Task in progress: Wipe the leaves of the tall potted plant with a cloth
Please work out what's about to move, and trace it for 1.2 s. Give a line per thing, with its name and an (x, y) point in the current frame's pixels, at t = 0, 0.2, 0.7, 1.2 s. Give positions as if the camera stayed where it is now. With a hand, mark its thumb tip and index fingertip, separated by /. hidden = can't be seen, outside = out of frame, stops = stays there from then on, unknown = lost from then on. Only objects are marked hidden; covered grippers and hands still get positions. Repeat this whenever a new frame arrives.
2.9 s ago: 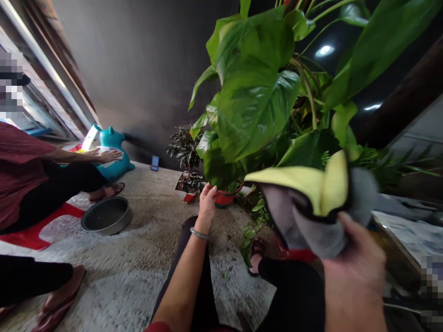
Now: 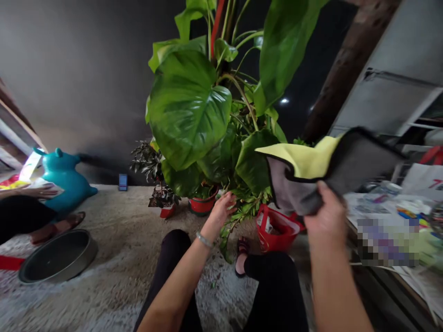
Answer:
gray and yellow cloth: (315, 172) (261, 216) (278, 192) (286, 184)
left hand: (231, 194)/(232, 193) (244, 177)/(246, 179) unknown
right hand: (310, 184)/(318, 181) (271, 206)/(271, 205) (290, 189)/(288, 187) (294, 189)/(293, 184)

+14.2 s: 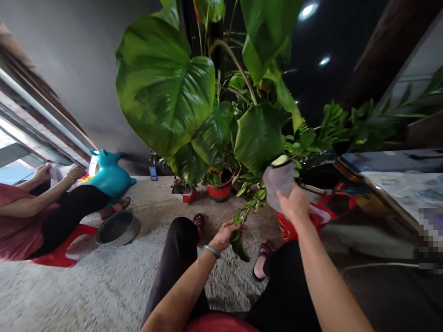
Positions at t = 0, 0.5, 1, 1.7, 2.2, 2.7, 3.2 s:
gray and yellow cloth: (280, 182) (263, 191) (257, 196) (224, 226) (234, 229) (235, 229) (245, 217)
left hand: (242, 225)/(242, 224) (230, 222)/(234, 214) (225, 223)/(227, 210) (223, 219)/(225, 211) (225, 219)/(226, 215) (224, 221)/(225, 214) (223, 223)/(224, 214)
right hand: (280, 196)/(283, 193) (264, 197)/(268, 192) (259, 198)/(260, 195) (236, 224)/(229, 217) (240, 226)/(237, 221) (241, 226)/(237, 223) (247, 213)/(248, 211)

